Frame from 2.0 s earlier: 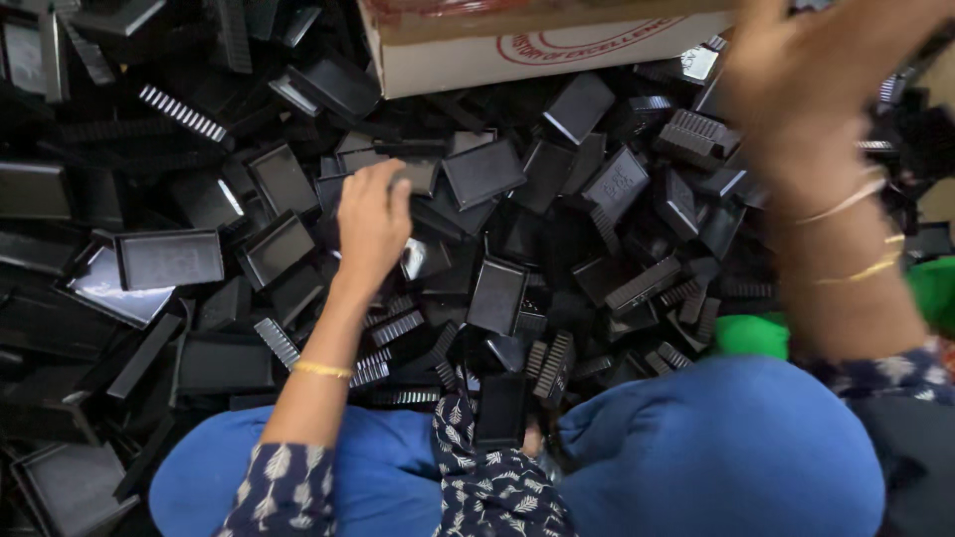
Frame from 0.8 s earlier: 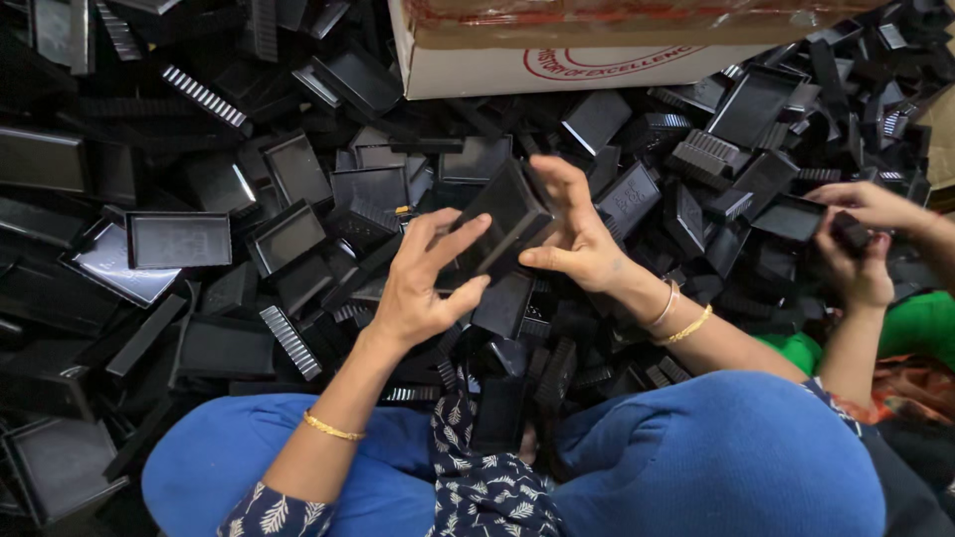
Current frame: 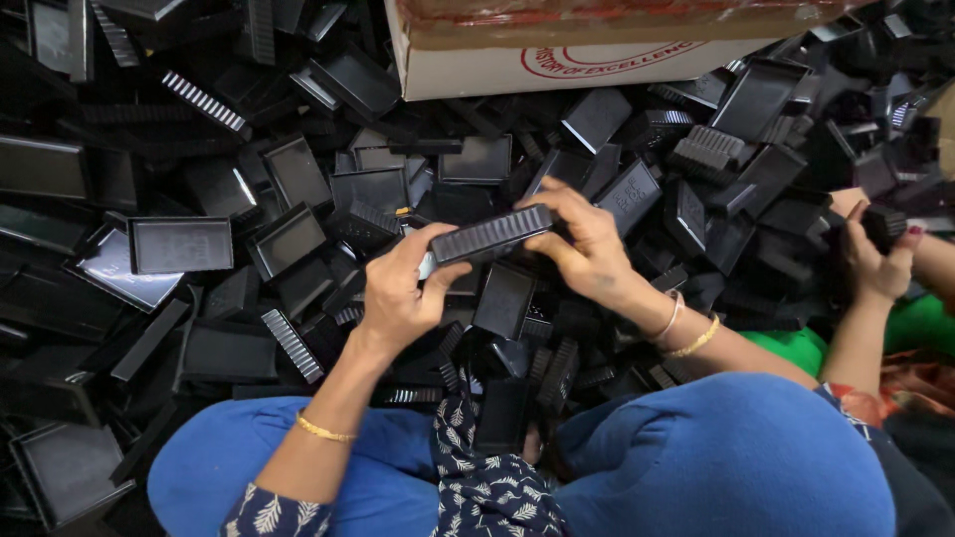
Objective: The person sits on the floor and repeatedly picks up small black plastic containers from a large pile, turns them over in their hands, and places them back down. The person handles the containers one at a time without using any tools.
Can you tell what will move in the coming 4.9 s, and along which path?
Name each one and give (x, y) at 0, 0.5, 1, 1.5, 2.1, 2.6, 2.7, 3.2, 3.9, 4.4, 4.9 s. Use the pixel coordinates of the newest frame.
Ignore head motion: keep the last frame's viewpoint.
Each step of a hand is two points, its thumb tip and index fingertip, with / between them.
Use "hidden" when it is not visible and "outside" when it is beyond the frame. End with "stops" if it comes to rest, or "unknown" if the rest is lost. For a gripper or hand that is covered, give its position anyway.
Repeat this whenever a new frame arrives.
black plastic container half: (358, 81) (358, 81) (342, 89) (489, 270) (496, 253) (504, 263) (508, 256) (499, 242) hidden hidden hidden
ribbed black plastic container half: hidden (574, 223) (552, 235) (514, 264) (533, 244) (532, 254) (530, 251) (500, 236) hidden hidden hidden
black plastic container half: (369, 195) (369, 195) (369, 195) (369, 195) (369, 195) (369, 195) (369, 195) (369, 195) (369, 195) (372, 191) (502, 249)
black plastic container half: (558, 176) (558, 176) (558, 176) (558, 176) (558, 176) (558, 176) (558, 176) (558, 176) (559, 196) (556, 216) (545, 229)
left hand: (464, 258)/(451, 226) outside (354, 116)/(352, 97) (500, 255)/(496, 209) (504, 302)/(496, 222) (495, 313)/(502, 239) (502, 319)/(506, 238) (473, 264)/(463, 227) (376, 135)/(379, 128) (431, 165)/(429, 147) (509, 292)/(491, 256)
right hand: (524, 236)/(521, 201) (575, 277)/(558, 221) (538, 271)/(545, 228) (515, 315)/(504, 225) (515, 296)/(529, 208) (511, 313)/(531, 227) (511, 301)/(532, 214) (533, 257)/(536, 226) (582, 226)/(574, 197) (580, 242)/(568, 205) (527, 286)/(515, 187)

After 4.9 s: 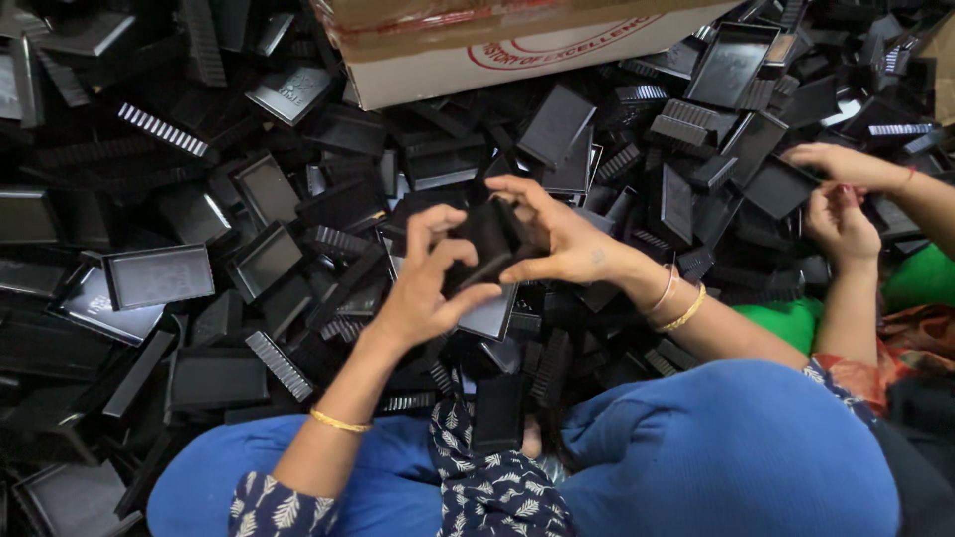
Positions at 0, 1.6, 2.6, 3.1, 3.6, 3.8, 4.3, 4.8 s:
cardboard box with red print: (530, 40) (530, 40) (516, 35) (544, 22) (544, 32) stops
ribbed black plastic container half: (555, 125) (555, 125) (613, 89) (592, 142) (580, 175) (582, 184) (562, 232) (536, 251)
black plastic container half: hidden hidden (561, 162) (552, 169) (544, 175) (538, 181) (523, 245) (516, 253)
left hand: (491, 290)/(468, 256) (461, 32)/(479, 4) (429, 54)/(305, 16) (422, 45)/outside (561, 221)/(526, 155) (552, 212)/(521, 150) (527, 290)/(511, 224) (524, 298)/(537, 243)
right hand: (508, 282)/(486, 182) (558, 175)/(509, 136) (582, 130)/(596, 39) (543, 179)/(551, 118) (560, 168)/(563, 139) (565, 177)/(556, 136) (548, 275)/(528, 177) (545, 295)/(521, 200)

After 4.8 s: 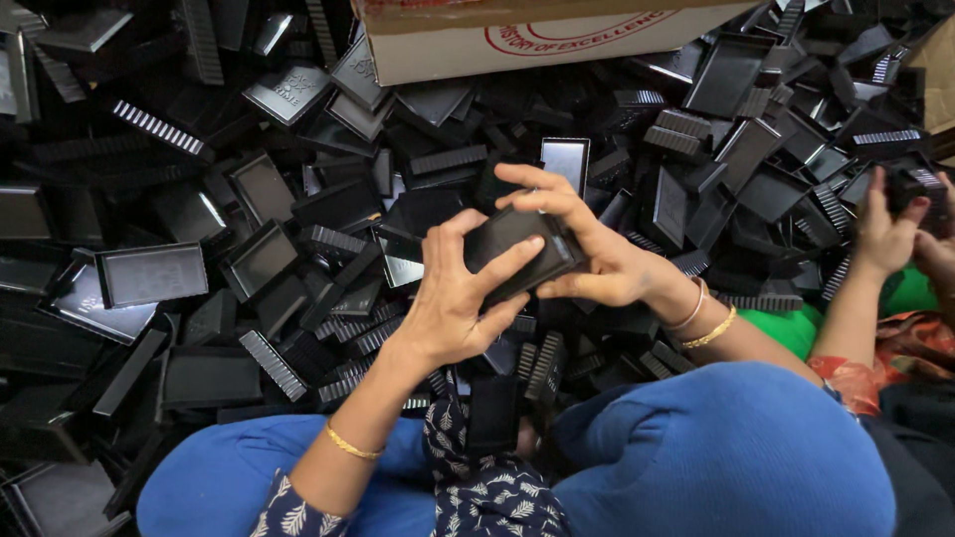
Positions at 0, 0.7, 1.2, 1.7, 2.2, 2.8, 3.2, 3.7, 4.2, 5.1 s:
ribbed black plastic container half: (534, 251) (511, 222) (531, 222) (533, 232) (515, 243) (507, 237) hidden hidden hidden hidden
black plastic container half: (513, 254) (505, 210) (502, 237) (500, 243) (500, 247) (506, 245) hidden hidden hidden hidden
glossy black plastic tray: (564, 164) (564, 164) (564, 164) (564, 164) (564, 164) (564, 164) (564, 164) (549, 164) (576, 155) (706, 127)
left hand: (521, 299)/(535, 244) (467, 258)/(457, 211) (503, 290)/(479, 230) (504, 308)/(485, 249) (514, 302)/(503, 239) (473, 262)/(454, 229) (326, 70)/(287, 20) (448, 143)/(454, 131) (454, 160)/(449, 138) (464, 288)/(482, 260)
right hand: (543, 296)/(519, 200) (523, 242)/(525, 162) (529, 266)/(534, 171) (531, 277)/(537, 180) (521, 295)/(530, 193) (534, 244)/(531, 207) (547, 188)/(570, 126) (541, 199)/(567, 139) (571, 177)/(612, 120) (774, 104)/(696, 97)

